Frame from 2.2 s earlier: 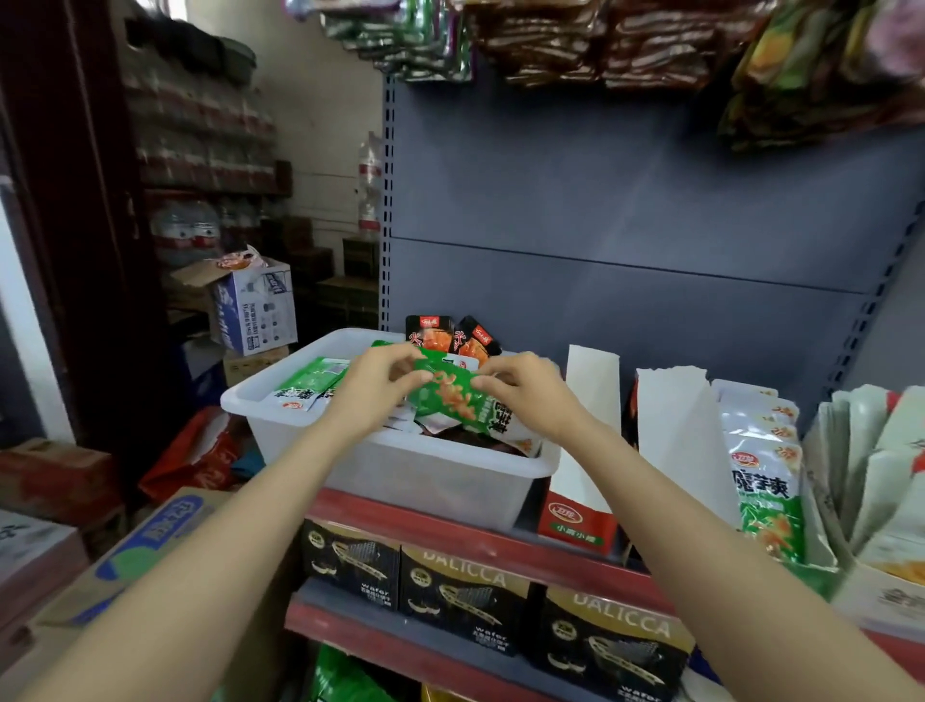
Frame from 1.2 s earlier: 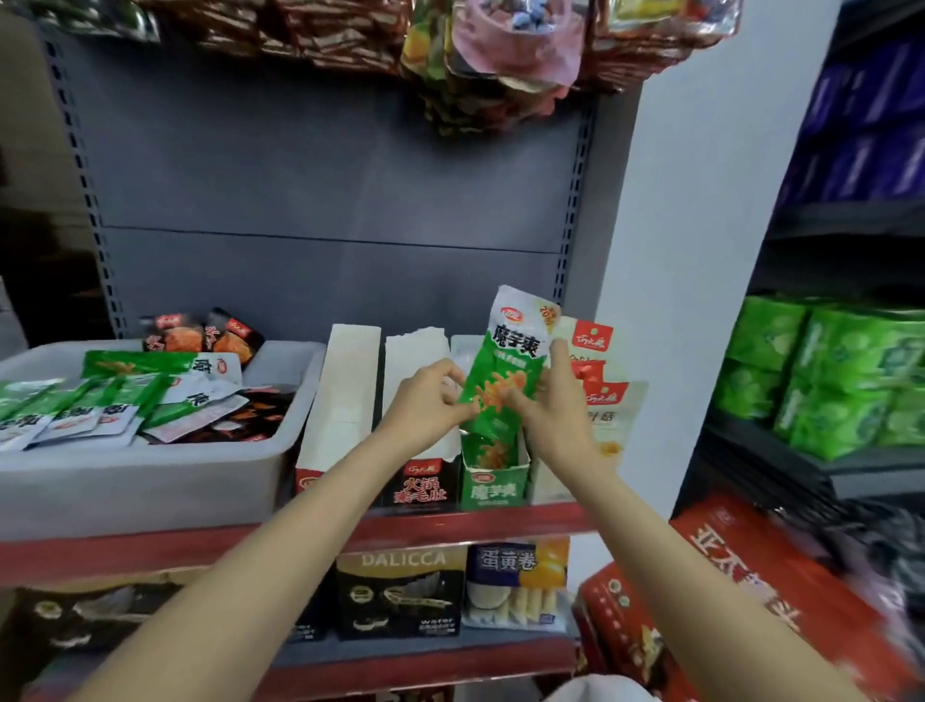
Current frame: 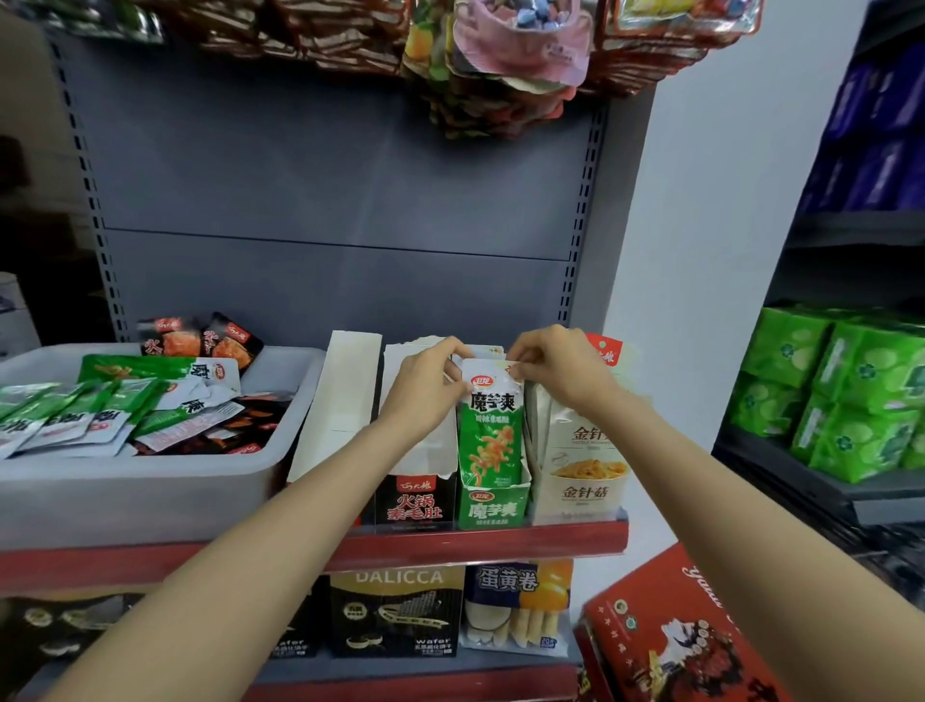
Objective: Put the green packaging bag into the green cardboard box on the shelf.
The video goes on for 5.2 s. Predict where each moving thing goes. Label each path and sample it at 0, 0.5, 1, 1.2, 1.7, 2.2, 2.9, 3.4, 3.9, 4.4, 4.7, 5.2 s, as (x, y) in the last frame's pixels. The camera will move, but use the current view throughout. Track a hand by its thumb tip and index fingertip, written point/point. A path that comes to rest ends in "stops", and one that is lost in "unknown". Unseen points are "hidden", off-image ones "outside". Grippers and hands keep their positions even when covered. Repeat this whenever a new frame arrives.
green and white snack packet: hidden hidden hidden hidden (127, 410) (197, 370) (476, 345) (495, 410) (489, 437) stops
left hand: (470, 383)/(472, 359) (427, 364)/(430, 356) (146, 413)/(140, 385) (149, 425)/(128, 380) (149, 433)/(133, 388) (189, 396)/(190, 383) (462, 345)/(463, 308) (476, 348)/(473, 342) (469, 367)/(464, 356) (214, 373)/(214, 368) (126, 415)/(90, 384) (108, 429)/(101, 382)
right hand: (512, 367)/(508, 362) (465, 367)/(458, 363) (211, 405)/(209, 377) (190, 415)/(199, 363) (214, 398)/(211, 390) (236, 334)/(229, 339) (498, 309)/(497, 289) (503, 368)/(493, 349) (484, 373)/(476, 359) (286, 373)/(275, 359) (171, 423)/(173, 357) (145, 442)/(150, 399)

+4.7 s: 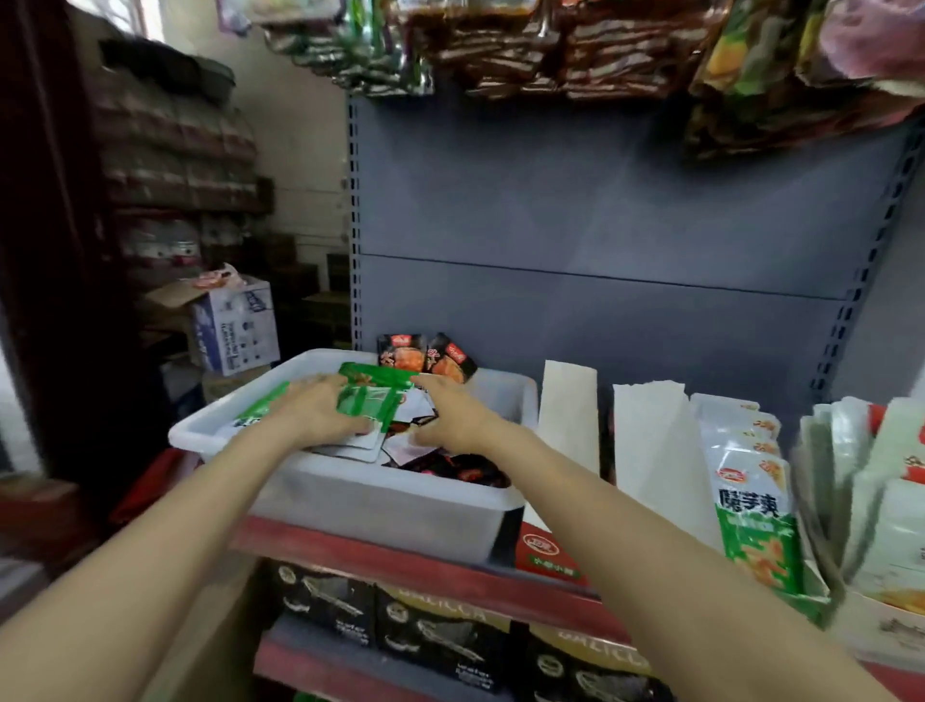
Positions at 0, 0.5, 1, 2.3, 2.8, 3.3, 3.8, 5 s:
green and white snack packet: hidden (368, 411) (380, 431) (689, 391) (772, 493) (763, 519) stops
left hand: (375, 423)/(347, 390) (364, 435)/(358, 390) (383, 447)/(365, 403) (629, 382)/(633, 380) (739, 440)/(723, 412) (698, 417)/(698, 406) (375, 418)/(365, 394) (470, 391)/(458, 329)
right hand: (410, 437)/(411, 374) (387, 450)/(387, 409) (406, 459)/(399, 435) (702, 394)/(698, 358) (790, 406)/(763, 403) (724, 411)/(714, 404) (441, 429)/(441, 388) (527, 383)/(510, 388)

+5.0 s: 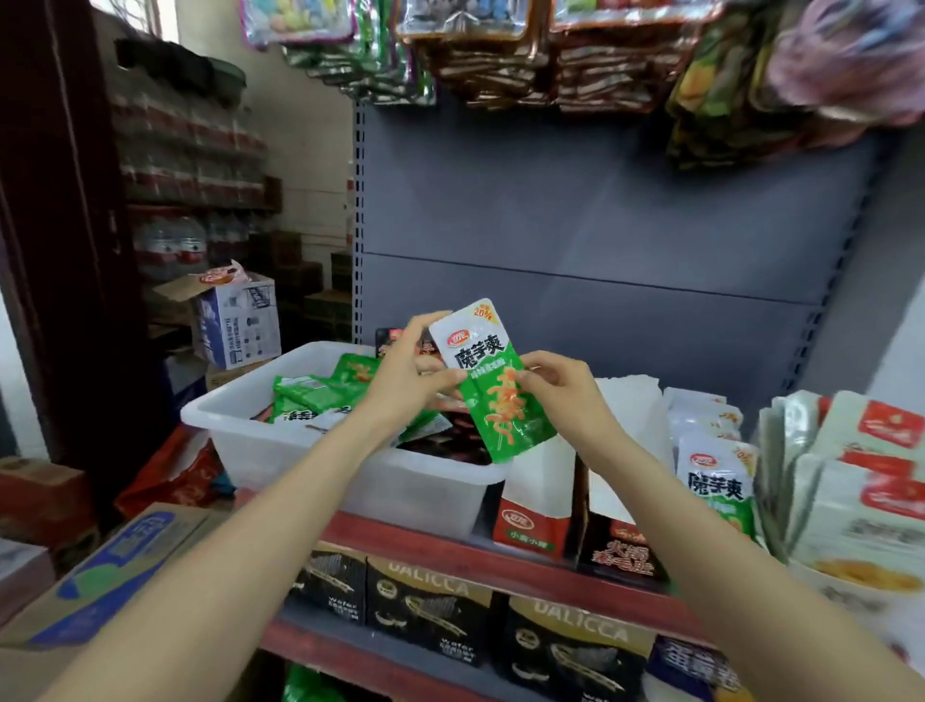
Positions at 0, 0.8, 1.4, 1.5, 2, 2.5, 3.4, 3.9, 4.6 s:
green and white snack packet: (491, 379) (738, 459) (730, 507) (730, 507) (730, 507) (730, 507) (730, 507) (730, 507) hidden
green and white snack packet: hidden hidden hidden hidden hidden hidden (584, 379) (715, 395) (737, 485)
left hand: (465, 378)/(456, 321) (706, 435)/(726, 379) (701, 446)/(702, 418) (668, 423)/(670, 404) (446, 410)/(438, 387) (519, 421)/(514, 424) (580, 398)/(580, 372) (722, 430)/(680, 372) (736, 461)/(725, 396)
right hand: (517, 373)/(502, 377) (773, 401)/(758, 384) (739, 440)/(723, 429) (713, 420)/(700, 413) (496, 415)/(503, 393) (526, 415)/(523, 399) (638, 406)/(634, 381) (761, 438)/(764, 377) (768, 436)/(754, 437)

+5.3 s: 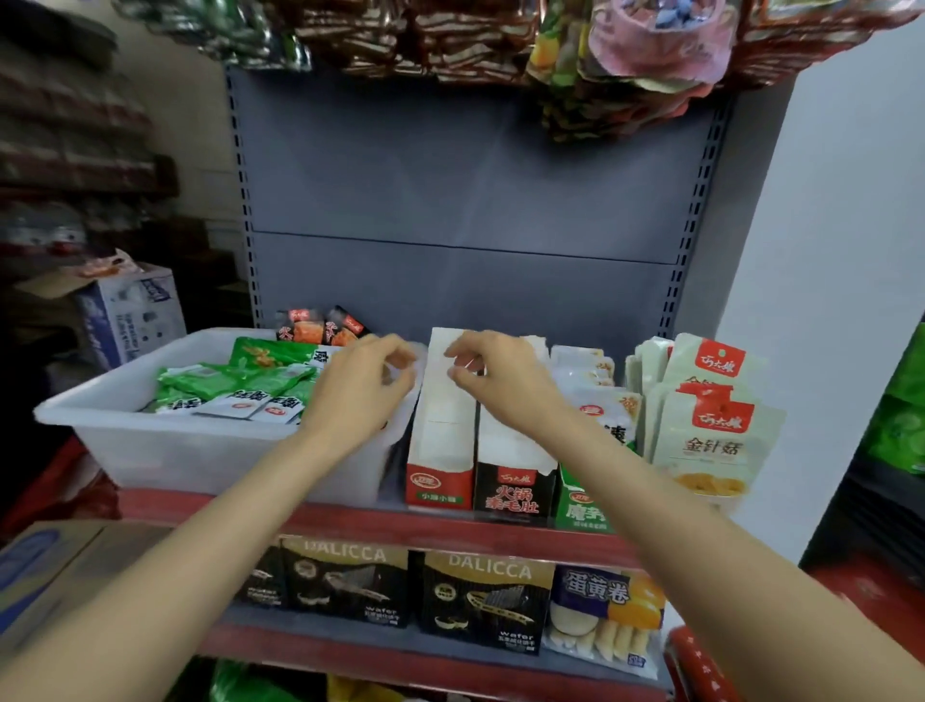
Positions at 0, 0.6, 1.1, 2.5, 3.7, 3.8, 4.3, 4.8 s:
green and white snack packet: hidden (282, 380) (309, 356) (582, 365) hidden hidden hidden hidden
green and white snack packet: hidden hidden hidden hidden hidden hidden (278, 379) (373, 326)
left hand: (409, 369)/(415, 362) (267, 392)/(253, 403) (295, 338)/(277, 322) (561, 350)/(565, 332) (300, 371)/(286, 353) (289, 390)/(277, 354) (286, 402)/(276, 357) (346, 320)/(345, 321)
right hand: (452, 364)/(447, 350) (316, 393)/(310, 388) (345, 338)/(336, 340) (602, 350)/(601, 340) (347, 377)/(341, 333) (329, 390)/(307, 332) (319, 377)/(312, 375) (401, 319)/(385, 325)

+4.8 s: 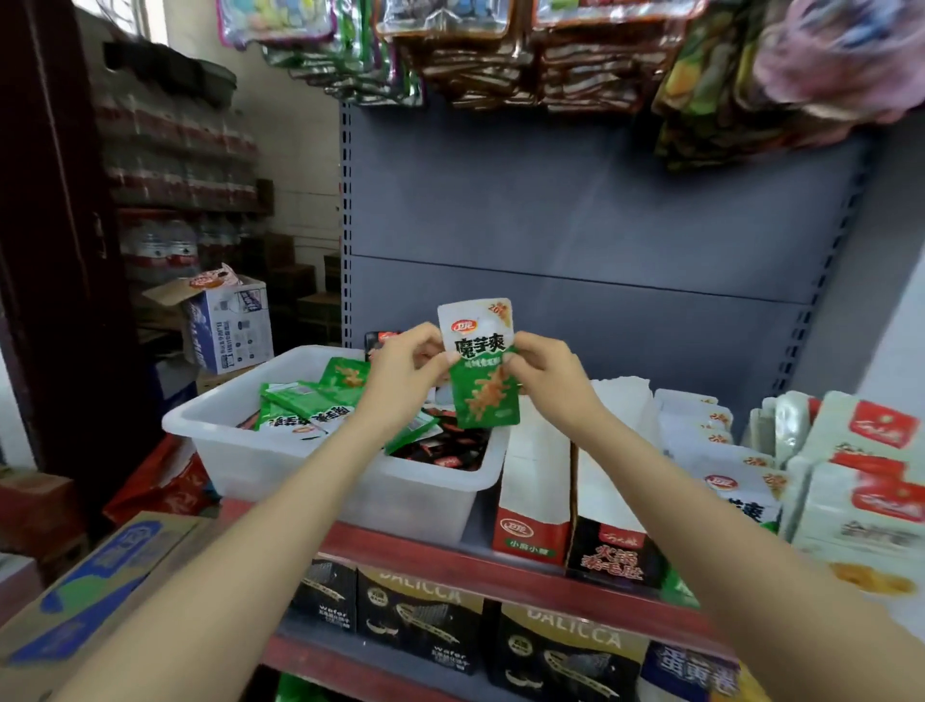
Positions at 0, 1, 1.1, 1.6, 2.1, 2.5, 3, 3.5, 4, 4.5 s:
green and white snack packet: (481, 362) (723, 435) (721, 440) hidden hidden hidden hidden hidden hidden hidden
green and white snack packet: hidden hidden hidden hidden hidden (380, 433) (408, 387) (584, 357) (712, 385) (726, 383)
left hand: (454, 354)/(457, 356) (705, 412)/(706, 379) (704, 420)/(714, 405) (595, 379)/(599, 384) (369, 423)/(355, 390) (362, 419)/(354, 418) (392, 380)/(384, 381) (560, 351)/(551, 356) (684, 363)/(680, 366) (708, 351)/(711, 344)
right hand: (509, 355)/(491, 361) (750, 409)/(727, 407) (739, 424)/(725, 421) (635, 391)/(620, 388) (395, 443)/(390, 389) (404, 445)/(381, 415) (442, 382)/(430, 392) (631, 362)/(598, 346) (731, 375)/(725, 351) (767, 352)/(754, 332)

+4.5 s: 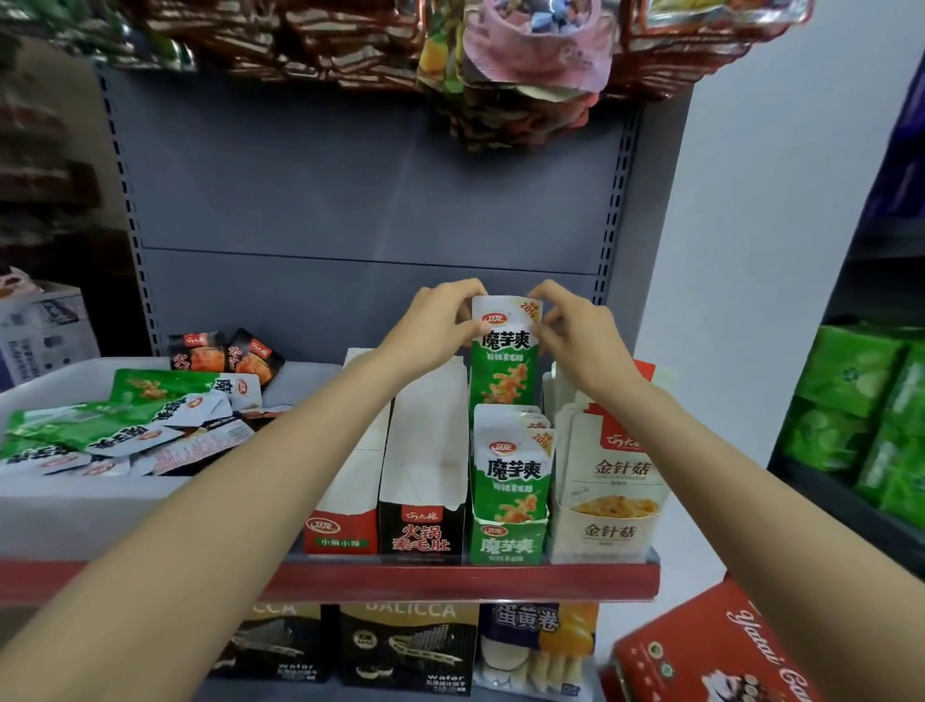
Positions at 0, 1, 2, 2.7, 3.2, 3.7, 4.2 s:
green and white snack packet: (504, 352) (514, 356) (504, 389) hidden hidden hidden hidden
green and white snack packet: hidden hidden hidden hidden (160, 434) (177, 395) (408, 337)
left hand: (488, 324)/(487, 317) (509, 380)/(491, 405) (494, 412)/(497, 409) (210, 383)/(218, 386) (157, 440)/(125, 451) (152, 346)/(157, 352) (394, 349)/(379, 302)
right hand: (534, 319)/(524, 302) (534, 324)/(535, 320) (540, 366)/(520, 368) (293, 385)/(286, 370) (173, 445)/(187, 422) (211, 374)/(207, 387) (433, 332)/(434, 313)

